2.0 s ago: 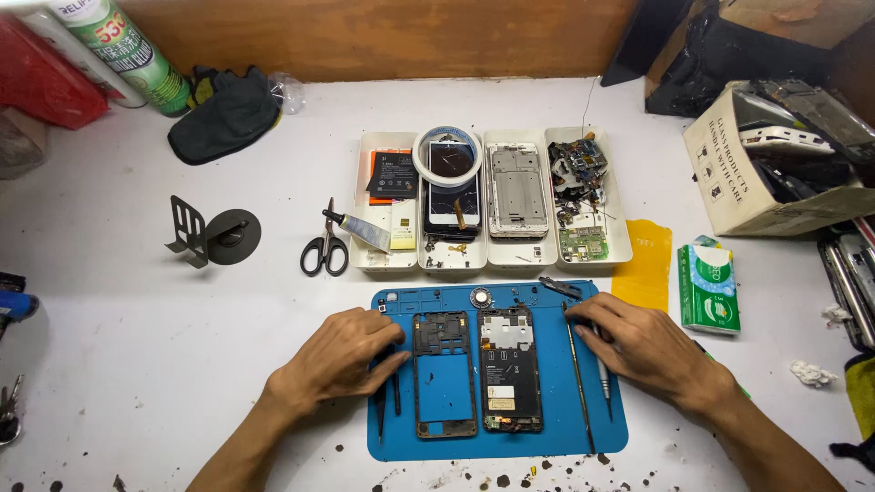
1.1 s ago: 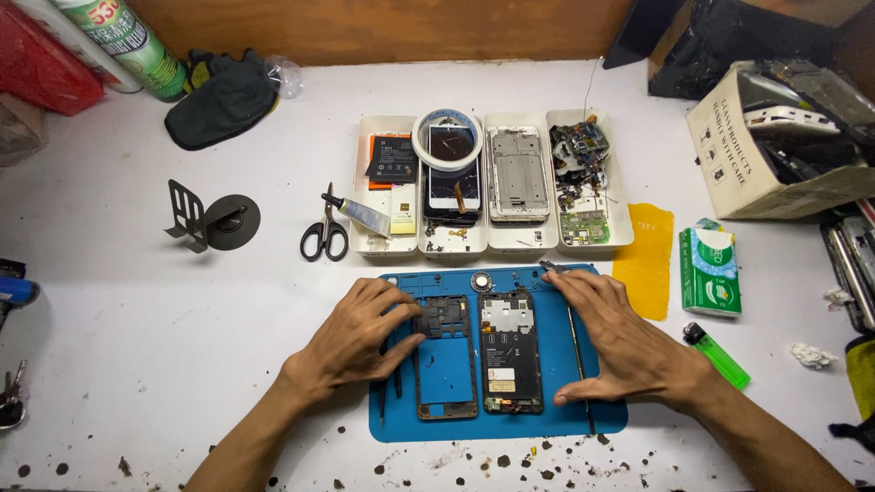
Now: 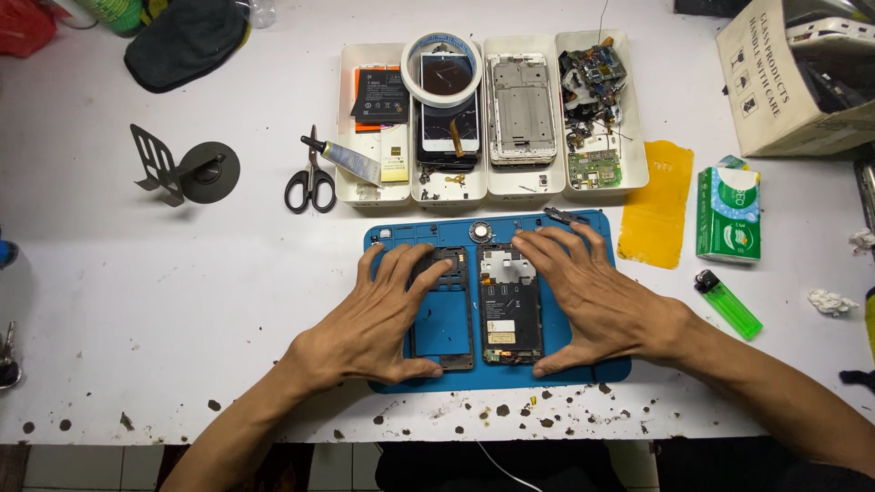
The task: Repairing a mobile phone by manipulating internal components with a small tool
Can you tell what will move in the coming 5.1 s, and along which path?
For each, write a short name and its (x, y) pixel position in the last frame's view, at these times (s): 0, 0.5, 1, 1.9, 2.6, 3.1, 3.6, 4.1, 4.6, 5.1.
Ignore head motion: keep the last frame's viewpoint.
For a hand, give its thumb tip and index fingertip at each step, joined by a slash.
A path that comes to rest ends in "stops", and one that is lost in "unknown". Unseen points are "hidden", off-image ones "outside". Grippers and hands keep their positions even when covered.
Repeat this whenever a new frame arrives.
black phone midframe: (443, 310) (443, 310) (441, 311) (453, 299) (473, 313) (466, 285) (465, 287) (419, 279) (312, 283) (315, 291)
left hand: (444, 375)/(450, 263) (445, 376)/(449, 264) (444, 379)/(454, 264) (402, 275)/(428, 252) (456, 323)/(469, 304) (440, 298)/(443, 286) (439, 295)/(439, 271) (449, 301)/(419, 211) (317, 265)/(319, 205) (315, 275)/(280, 213)
right hand: (534, 381)/(514, 242) (535, 379)/(516, 240) (537, 297)/(544, 228) (481, 260)/(467, 228) (485, 242)/(467, 233) (502, 224)/(477, 202) (510, 230)/(488, 209) (457, 234)/(425, 208) (544, 261)/(529, 229) (529, 326)/(534, 232)

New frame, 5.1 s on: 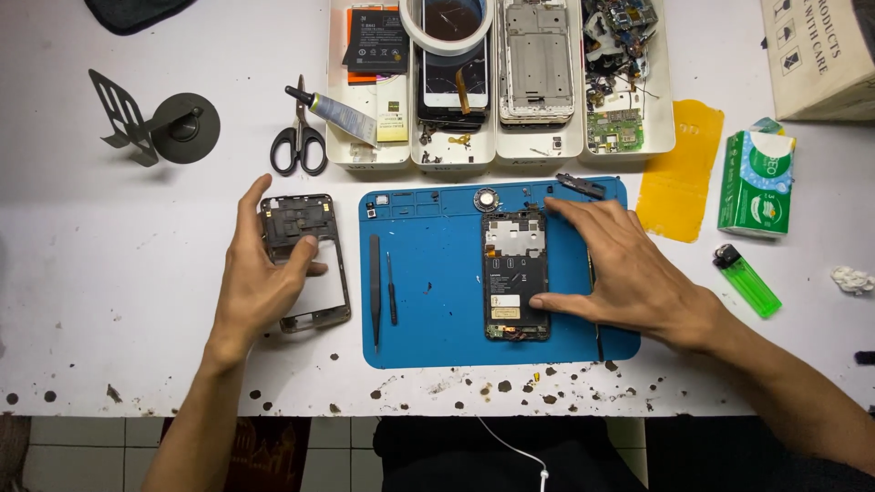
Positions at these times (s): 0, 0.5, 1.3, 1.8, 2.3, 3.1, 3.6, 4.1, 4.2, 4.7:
opened phone body with battery: (515, 275) (514, 281) (520, 287) (516, 285) (501, 260) (498, 267) (485, 253) (492, 269) stops
left hand: (306, 245)/(266, 176) (325, 249)/(298, 193) (447, 354)/(454, 338) (451, 364)/(461, 344) (493, 290)/(477, 226) (483, 280)/(492, 250) (471, 255)/(480, 227) (480, 273)/(489, 241) (477, 273)/(487, 241) (471, 270)/(485, 240)
right hand: (537, 303)/(546, 201) (530, 310)/(541, 195) (536, 304)/(551, 189) (539, 304)/(551, 187) (533, 261)/(533, 191) (525, 280)/(518, 248) (524, 269)/(534, 204) (477, 244)/(468, 230) (476, 243)/(470, 239) (472, 258)/(476, 260)

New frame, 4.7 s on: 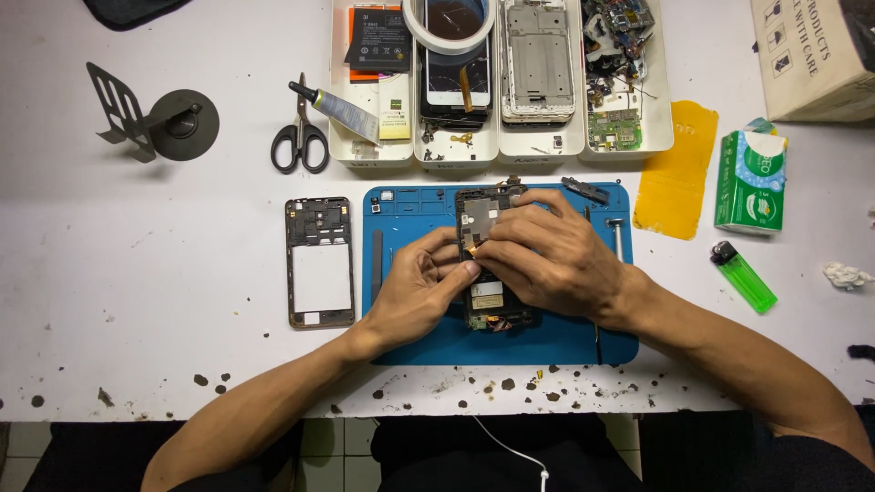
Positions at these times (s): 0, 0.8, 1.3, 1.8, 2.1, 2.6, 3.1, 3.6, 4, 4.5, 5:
left hand: (474, 267)/(488, 237) (476, 260)/(485, 227) (481, 267)/(489, 237) (493, 279)/(475, 214) (470, 259)/(448, 207) (450, 242)/(445, 200) (453, 247)/(453, 204) (455, 246)/(449, 200) (459, 248)/(453, 207) (513, 298)/(469, 203) (466, 283)/(485, 215)
right hand: (477, 253)/(481, 255) (482, 249)/(476, 226) (479, 246)/(488, 238) (504, 238)/(499, 237) (524, 215)/(502, 192) (517, 223)/(498, 199) (518, 228)/(501, 205) (523, 231)/(506, 205) (522, 238)/(508, 211) (514, 247)/(504, 215) (516, 244)/(498, 224)

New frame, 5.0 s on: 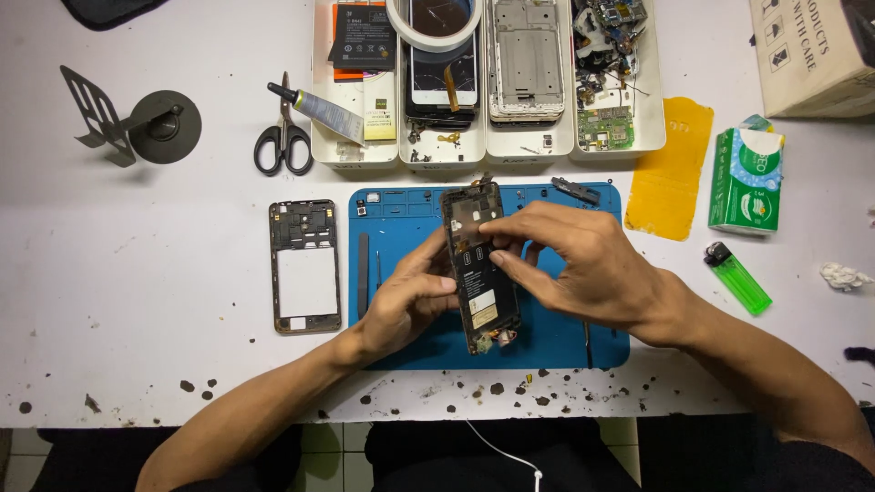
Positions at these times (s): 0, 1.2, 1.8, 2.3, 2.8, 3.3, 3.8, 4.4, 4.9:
thin metal pry tool: (588, 342) (588, 342) (588, 342) (588, 342) (588, 342) (588, 342) (588, 342) (588, 342) (576, 283)
left hand: (451, 289)/(471, 218) (469, 281)/(480, 220) (462, 280)/(466, 222) (460, 285)/(468, 223) (467, 293)/(475, 224) (463, 292)/(473, 225) (468, 284)/(475, 220) stops
right hand: (499, 250)/(480, 229) (478, 255)/(476, 255) (492, 239)/(481, 231) (474, 254)/(459, 242) (473, 256)/(466, 256) (473, 249)/(466, 252) (496, 233)/(492, 211) (557, 284)/(595, 290) (572, 272)/(591, 293)

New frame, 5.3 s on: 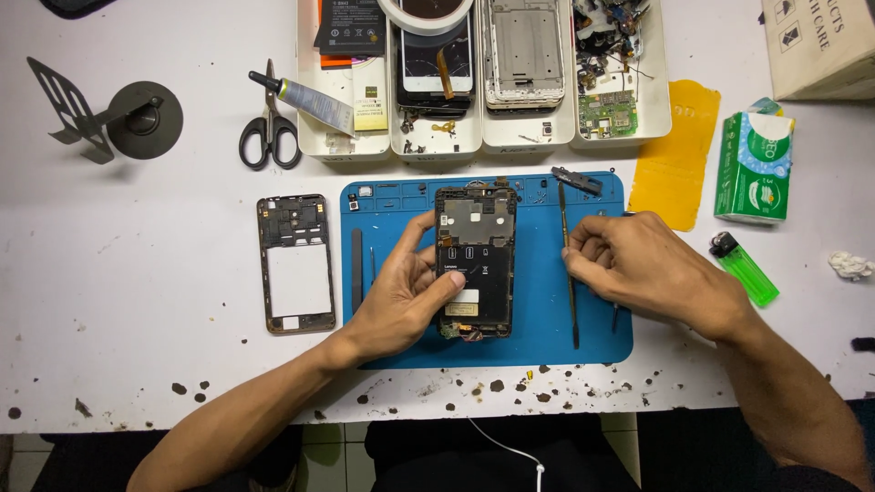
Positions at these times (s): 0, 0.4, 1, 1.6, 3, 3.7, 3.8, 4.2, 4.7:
opened phone body with battery: (474, 261) (484, 264) (482, 261) (466, 262) (461, 255) (483, 267) (484, 268) (490, 283) (492, 285)
thin metal pry tool: (569, 267) (558, 267) (556, 267) (596, 198) (545, 178) (530, 234) (531, 240) (517, 248) (519, 247)
left hand: (463, 276)/(459, 217) (467, 275)/(464, 218) (460, 270)/(463, 211) (468, 274)/(453, 231) (463, 263)/(455, 215) (478, 288)/(481, 233) (479, 290)/(479, 229) (473, 297)/(486, 233) (469, 284)/(481, 254)
right hand: (567, 258)/(575, 265) (551, 264)/(571, 260) (551, 276)/(572, 285) (587, 255)/(578, 224) (519, 234)/(524, 211) (501, 253)/(501, 210) (498, 250)/(496, 217) (502, 258)/(504, 246) (508, 266)/(509, 249)

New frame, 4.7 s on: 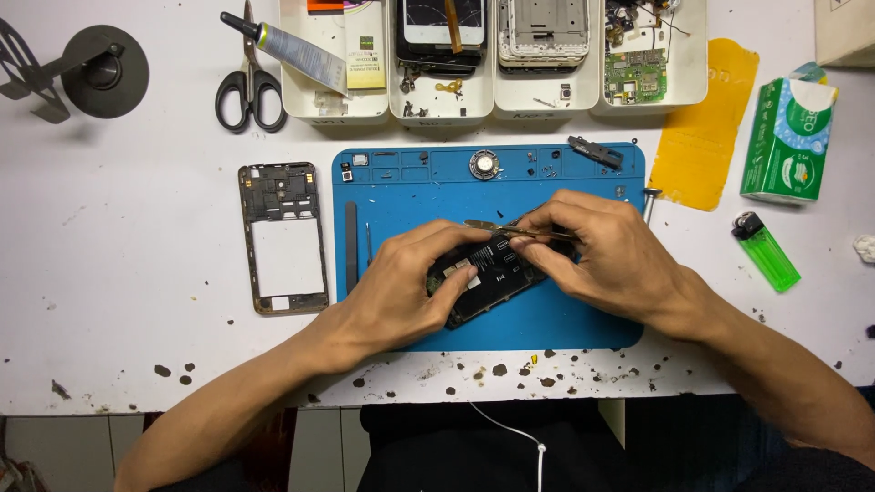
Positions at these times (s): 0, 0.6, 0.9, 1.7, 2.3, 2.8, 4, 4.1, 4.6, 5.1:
opened phone body with battery: (499, 269) (504, 272) (502, 274) (502, 272) (508, 273) (504, 270) (510, 268) (510, 269) (520, 266) (518, 266)
thin metal pry tool: (540, 235) (539, 237) (538, 238) (541, 238) (535, 233) (535, 234) (548, 237) (554, 235) (571, 228) (566, 237)
left hand: (474, 268)/(488, 236) (473, 268)/(484, 247) (481, 320)/(483, 250) (474, 312)/(480, 246) (472, 308)/(494, 237) (466, 302)/(473, 245) (470, 302)/(486, 241) (472, 302)/(491, 241) (485, 283)/(492, 239) (493, 308)/(495, 245)
right hand: (516, 248)/(519, 230) (523, 244)/(520, 235) (524, 243)/(519, 237) (528, 241)/(521, 239) (530, 242)/(536, 238) (534, 241)/(537, 237) (547, 240)/(539, 233) (547, 236)/(540, 232) (558, 234)/(555, 228) (559, 244)/(554, 233)

